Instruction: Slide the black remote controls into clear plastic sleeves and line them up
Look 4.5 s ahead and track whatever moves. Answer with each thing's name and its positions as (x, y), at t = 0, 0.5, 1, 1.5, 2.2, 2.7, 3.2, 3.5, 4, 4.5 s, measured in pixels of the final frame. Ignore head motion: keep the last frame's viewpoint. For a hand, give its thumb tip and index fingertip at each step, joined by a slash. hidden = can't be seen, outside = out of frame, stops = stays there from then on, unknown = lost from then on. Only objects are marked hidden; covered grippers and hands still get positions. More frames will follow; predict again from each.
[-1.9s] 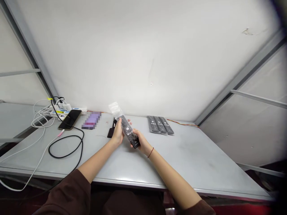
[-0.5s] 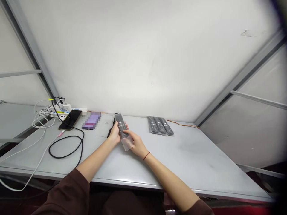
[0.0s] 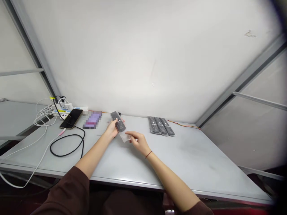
black remote control: (118, 122) (123, 121) (127, 123) (128, 126) (132, 123) (176, 117) (173, 126) (172, 125) (174, 127) (174, 127)
left hand: (118, 119)/(121, 117) (123, 118)/(124, 115) (129, 121)/(130, 120) (130, 123)/(131, 124) (133, 122)/(133, 117) (159, 131)/(161, 128) (172, 137)/(173, 133) (172, 139)/(173, 132) (121, 115)/(122, 116) (120, 120)/(117, 119)
right hand: (131, 138)/(124, 135) (128, 140)/(122, 137) (129, 139)/(130, 142) (128, 144)/(126, 142) (132, 130)/(128, 134) (176, 118)/(175, 122) (176, 127)/(174, 131) (176, 128)/(174, 131) (143, 128)/(143, 125) (112, 138)/(112, 129)

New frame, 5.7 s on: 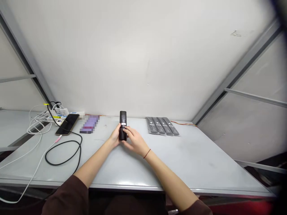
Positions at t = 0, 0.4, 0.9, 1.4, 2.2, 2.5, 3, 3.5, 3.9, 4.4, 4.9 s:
black remote control: (123, 125) (126, 126) (125, 125) (122, 128) (133, 125) (133, 125) (136, 127) (131, 125) (127, 128) (134, 132) (134, 132)
clear plastic sleeve: (103, 130) (103, 130) (103, 130) (103, 130) (103, 130) (103, 130) (103, 130) (103, 130) (103, 130) (104, 126) (111, 127)
left hand: (120, 123)/(130, 126) (124, 124)/(129, 125) (124, 123)/(126, 123) (118, 121)/(116, 120) (131, 129)/(127, 121) (133, 130)/(126, 120) (136, 137)/(133, 124) (130, 129)/(129, 125) (122, 123)/(125, 126) (115, 126)/(116, 124) (112, 124)/(111, 121)
right hand: (124, 141)/(122, 131) (125, 142)/(126, 126) (127, 141)/(127, 125) (129, 132)/(127, 127) (144, 122)/(141, 124) (144, 123)/(142, 124) (144, 122)/(140, 123) (140, 126)/(141, 126) (129, 134)/(131, 130) (129, 134)/(132, 133) (131, 131)/(132, 133)

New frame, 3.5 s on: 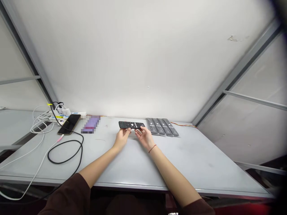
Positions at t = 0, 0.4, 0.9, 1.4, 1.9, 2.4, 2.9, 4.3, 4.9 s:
black remote control: (132, 125) (128, 128) (135, 132) (135, 133) (135, 133) (131, 137) (128, 139) stops
clear plastic sleeve: (104, 130) (104, 130) (106, 126) (112, 127) (114, 124) (109, 123) stops
left hand: (131, 129)/(130, 125) (123, 123)/(126, 126) (116, 126)/(117, 125) (113, 124)/(112, 122) (117, 123)/(111, 120) (113, 121)/(106, 120) stops
right hand: (140, 127)/(141, 127) (130, 134)/(132, 130) (130, 134)/(132, 134) (132, 132)/(133, 133) (134, 132)/(133, 132) (130, 141)/(129, 138) (129, 143)/(127, 140) stops

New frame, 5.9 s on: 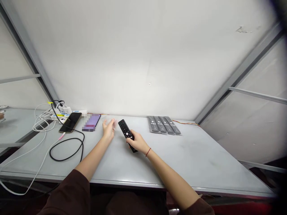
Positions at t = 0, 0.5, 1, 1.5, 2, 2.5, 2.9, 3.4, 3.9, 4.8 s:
black remote control: (128, 136) (127, 138) (128, 136) (127, 138) (126, 137) (128, 135) (130, 132) (133, 130) (126, 136) (121, 124)
clear plastic sleeve: (110, 122) (111, 121) (110, 121) (111, 120) (115, 119) (121, 120) (123, 115) (128, 116) (117, 124) (120, 121)
left hand: (113, 120)/(106, 118) (114, 119)/(106, 118) (113, 119)/(105, 118) (114, 119)/(105, 117) (117, 119)/(111, 117) (125, 122)/(118, 119) (129, 126)/(127, 123) (133, 128)/(132, 131) (116, 121)/(122, 122) (117, 119)/(124, 121)
right hand: (128, 140)/(128, 138) (127, 142)/(126, 140) (128, 140)/(127, 138) (127, 142)/(126, 140) (125, 140)/(125, 139) (127, 137)/(127, 136) (129, 134)/(129, 134) (131, 131)/(132, 131) (125, 139)/(125, 133) (125, 138)/(123, 133)

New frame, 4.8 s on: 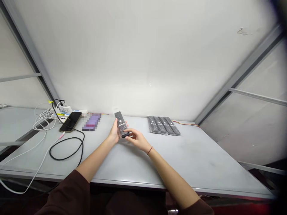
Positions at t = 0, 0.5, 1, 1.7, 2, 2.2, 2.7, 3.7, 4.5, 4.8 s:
black remote control: (122, 124) (118, 127) (121, 124) (121, 123) (120, 123) (118, 123) (121, 122) (122, 125) (143, 113) (181, 114)
clear plastic sleeve: (120, 121) (119, 129) (123, 130) (124, 128) (122, 127) (121, 126) (123, 126) (122, 126) (143, 113) (181, 114)
right hand: (125, 138)/(123, 133) (124, 140)/(121, 131) (125, 137)/(123, 131) (128, 134)/(126, 130) (131, 134)/(126, 132) (133, 134)/(128, 133) (128, 138)/(123, 137) (125, 141)/(122, 144) (148, 120)/(146, 121) (180, 120)/(181, 122)

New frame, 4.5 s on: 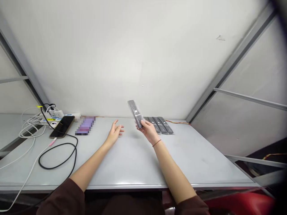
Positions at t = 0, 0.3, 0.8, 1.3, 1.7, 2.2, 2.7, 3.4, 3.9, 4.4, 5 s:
black remote control: (136, 114) (172, 113) (173, 124) (172, 124) stops
clear plastic sleeve: (136, 114) (172, 113) (173, 124) (172, 124) stops
black remote in clear sleeve: (147, 119) (147, 119) (147, 119) (147, 119) (147, 119) (147, 119) (147, 119) (147, 119) (146, 124) (137, 125) (119, 124)
left hand: (121, 125)/(118, 120) (123, 131)/(122, 126) (124, 133)/(125, 130) (123, 133)/(124, 128) (123, 133)/(125, 130) (123, 129)/(123, 131) (123, 130)/(123, 132) (123, 130)/(123, 133) (123, 131)/(123, 133) (124, 131)/(124, 133) (116, 119)/(123, 120)
right hand: (141, 121)/(140, 122) (172, 120)/(173, 121) (177, 126)/(176, 127) unknown

